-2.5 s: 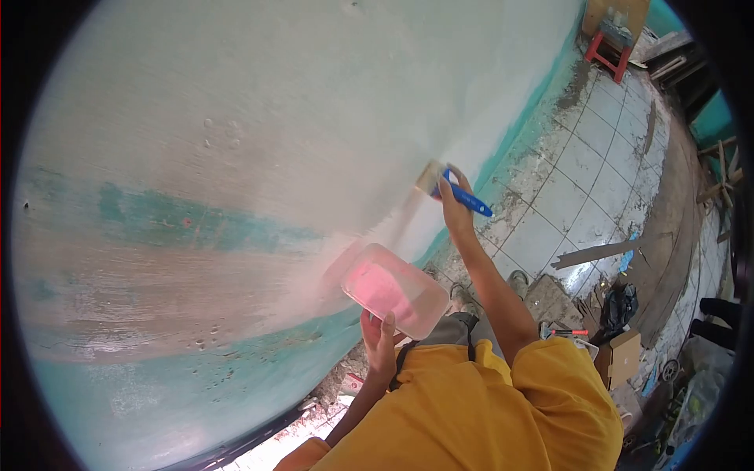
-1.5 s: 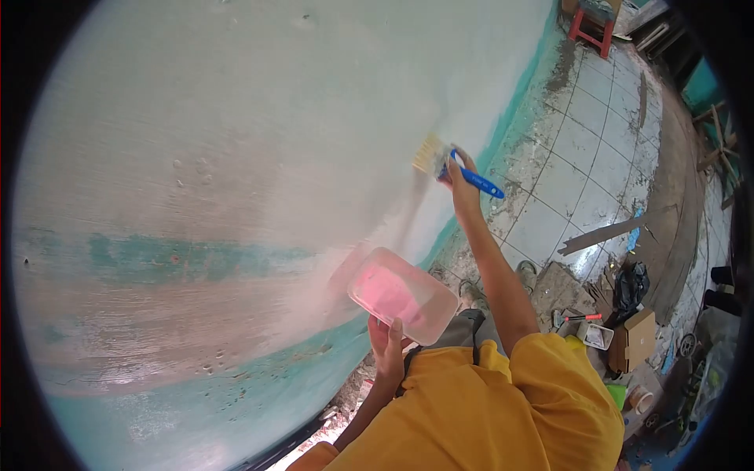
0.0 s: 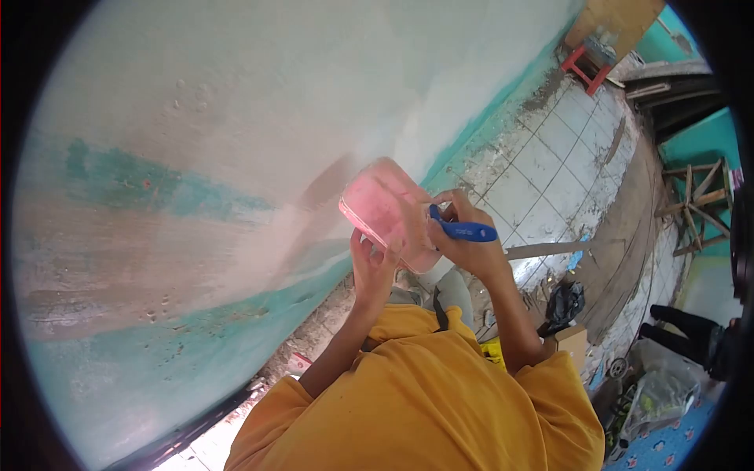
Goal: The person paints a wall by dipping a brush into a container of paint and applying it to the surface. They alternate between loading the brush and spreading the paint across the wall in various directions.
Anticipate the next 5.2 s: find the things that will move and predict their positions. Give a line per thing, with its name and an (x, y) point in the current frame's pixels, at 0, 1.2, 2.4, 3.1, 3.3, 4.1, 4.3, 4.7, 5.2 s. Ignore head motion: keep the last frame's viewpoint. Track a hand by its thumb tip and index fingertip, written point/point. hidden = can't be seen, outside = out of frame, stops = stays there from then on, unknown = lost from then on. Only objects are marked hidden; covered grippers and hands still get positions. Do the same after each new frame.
blue-handled paintbrush: (441, 226) (520, 197) (427, 159) (426, 166) (432, 138) (443, 120) (437, 149) (450, 93) (433, 119)
pink plastic paint container: (391, 214) (446, 210) (374, 237) (376, 247) (379, 247) (379, 242) (383, 237) (399, 215) (405, 206)
left hand: (396, 240)/(366, 224) (459, 228)/(427, 227) (373, 259)/(354, 251) (372, 267)/(357, 258) (374, 266)/(360, 258) (373, 261)/(361, 251) (376, 255)/(362, 244) (395, 233)/(378, 225) (400, 225)/(384, 220)
right hand: (434, 222)/(441, 204) (507, 190)/(511, 171) (428, 152)/(431, 146) (425, 159)/(429, 154) (430, 128)/(433, 119) (446, 112)/(449, 99) (435, 141)/(438, 134) (449, 84)/(452, 71) (427, 109)/(433, 97)

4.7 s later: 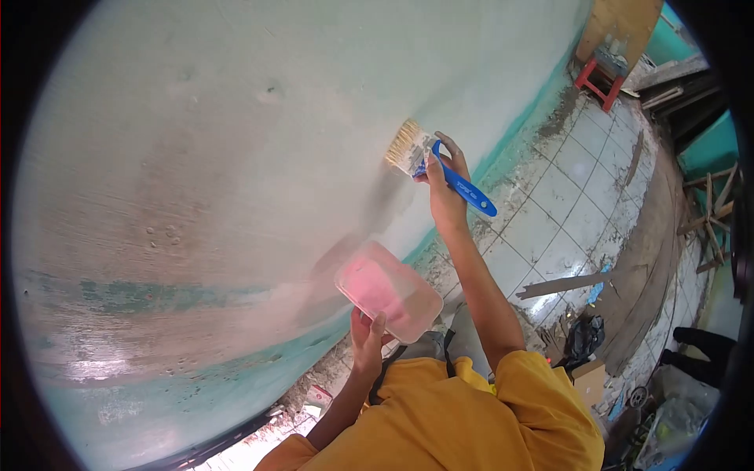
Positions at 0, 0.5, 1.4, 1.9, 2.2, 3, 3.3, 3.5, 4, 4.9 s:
blue-handled paintbrush: (435, 165) (422, 190) (389, 176) (368, 174) (397, 209) (387, 232) (309, 217) (350, 234) (338, 225) (587, 126)
pink plastic paint container: (389, 292) (392, 285) (372, 293) (370, 295) (367, 300) (361, 305) (363, 304) (363, 302) (391, 274) (537, 125)
left hand: (381, 313)/(370, 299) (383, 309)/(375, 296) (363, 316)/(353, 300) (358, 320)/(350, 301) (355, 324)/(346, 305) (350, 332)/(342, 311) (353, 332)/(344, 310) (352, 329)/(346, 307) (389, 299)/(377, 280) (553, 141)/(514, 139)
right hand: (432, 157)/(437, 137) (413, 181)/(422, 164) (384, 156)/(397, 131) (346, 150)/(365, 126) (391, 194)/(405, 176) (378, 216)/(392, 202) (286, 199)/(309, 160) (340, 222)/(356, 196) (321, 213)/(339, 172) (582, 120)/(579, 115)

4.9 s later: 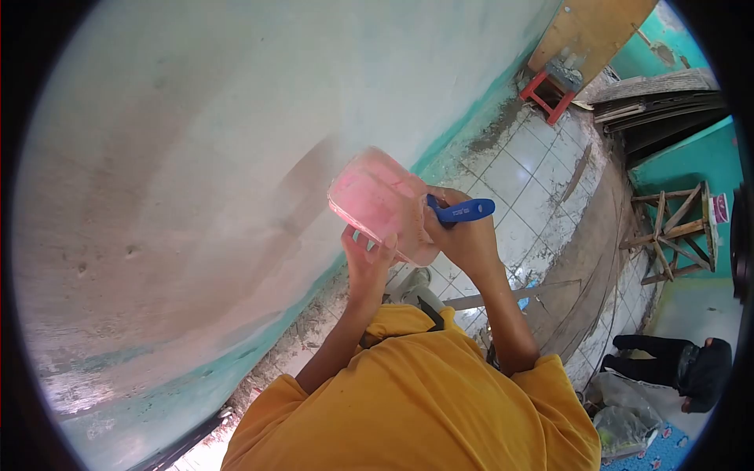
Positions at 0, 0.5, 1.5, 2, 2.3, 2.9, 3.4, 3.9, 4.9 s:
blue-handled paintbrush: (437, 213) (457, 171) (468, 64) (409, 82) outside (409, 32) (400, 104) (395, 41) (390, 63)
pink plastic paint container: (384, 207) (400, 167) (393, 162) (399, 163) (407, 162) (406, 173) (391, 187) (389, 184) (387, 191)
left hand: (390, 232)/(362, 219) (404, 187)/(375, 181) (388, 177)/(367, 175) (397, 177)/(375, 179) (406, 176)/(384, 181) (405, 186)/(383, 192) (388, 199)/(368, 203) (384, 199)/(364, 196) (383, 205)/(362, 201)
right hand: (429, 209)/(432, 198) (450, 168)/(451, 150) (456, 56)/(460, 50) (407, 89)/(391, 74) outside (406, 30)/(383, 14) (397, 103)/(379, 87) (393, 42)/(375, 21) (384, 61)/(361, 43)

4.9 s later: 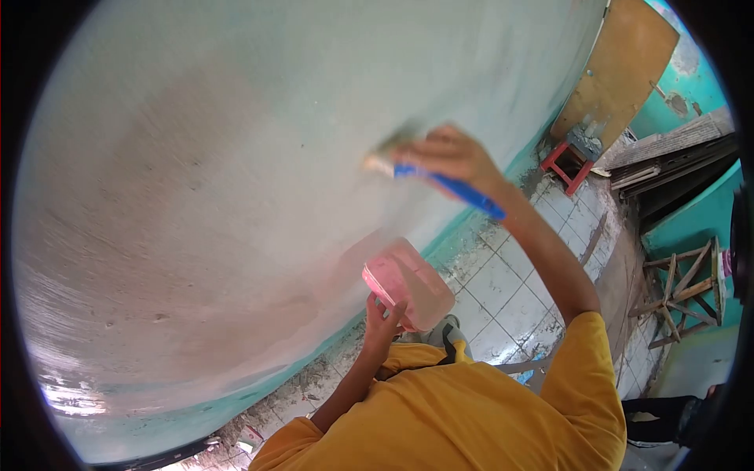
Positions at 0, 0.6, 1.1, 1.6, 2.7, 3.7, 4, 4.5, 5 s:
blue-handled paintbrush: (425, 179) (417, 208) (414, 222) (410, 202) (464, 157) (439, 163) (440, 131) (423, 210) (418, 173)
pink plastic paint container: (408, 285) (402, 287) (398, 289) (396, 292) (394, 302) (375, 306) (379, 309) (375, 310) (367, 313)
right hand: (420, 172)/(400, 156) (414, 202)/(398, 192) (410, 224)/(395, 214) (409, 199)/(393, 186) (452, 148)/(460, 132) (431, 143)/(443, 141) (425, 108)/(440, 106) (417, 191)/(430, 188) (414, 155)/(430, 147)

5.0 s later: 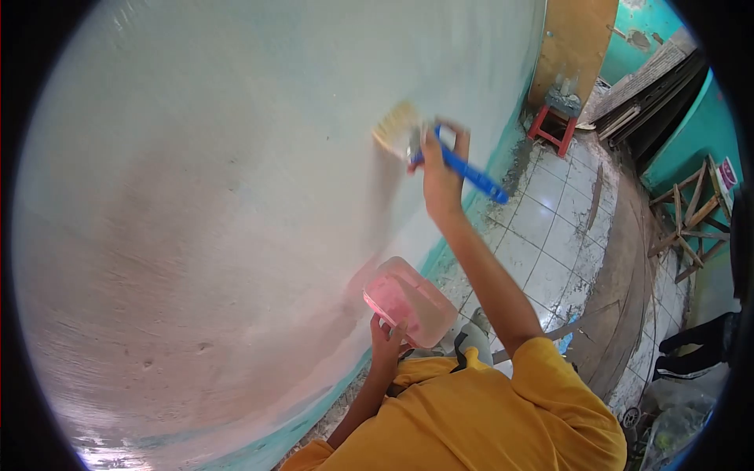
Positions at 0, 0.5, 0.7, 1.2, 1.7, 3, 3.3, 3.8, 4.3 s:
blue-handled paintbrush: (432, 148) (436, 162) (429, 184) (434, 173) (456, 217) (553, 213) (547, 200) (499, 164) (471, 169)
pink plastic paint container: (409, 303) (408, 306) (406, 305) (407, 304) (413, 292) (490, 223) (480, 220) (447, 235) (439, 246)
left hand: (403, 320)/(386, 309) (402, 323)/(383, 312) (401, 324)/(380, 312) (401, 322)/(378, 309) (409, 310)/(384, 297) (505, 239)/(465, 239) (492, 235)/(454, 235) (453, 249)/(419, 246) (443, 261)/(413, 258)
right hand: (426, 132)/(436, 124) (421, 145)/(435, 135) (425, 169)/(437, 157) (423, 158)/(436, 145) (448, 208)/(453, 201) (542, 209)/(539, 196) (538, 193)/(534, 181) (495, 150)/(494, 147) (467, 160)/(468, 154)

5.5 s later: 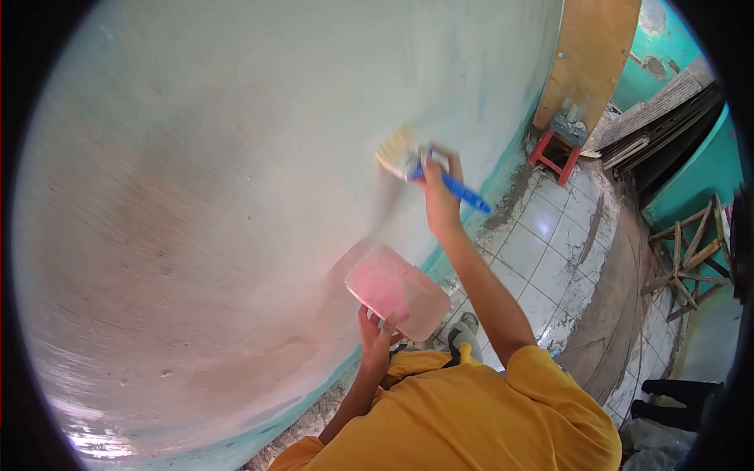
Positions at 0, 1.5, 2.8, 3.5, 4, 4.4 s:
blue-handled paintbrush: (426, 171) (415, 233) (411, 232) (404, 238) (406, 213) (411, 262)
pink plastic paint container: (397, 293) (391, 319) (369, 332) stops
left hand: (394, 314)/(372, 299) (390, 338)/(369, 326) (362, 351)/(347, 333) stops
right hand: (427, 158)/(429, 147) (412, 223)/(420, 210) (409, 223)/(413, 208) (402, 229)/(408, 213) (398, 204)/(406, 183) (404, 254)/(411, 245)

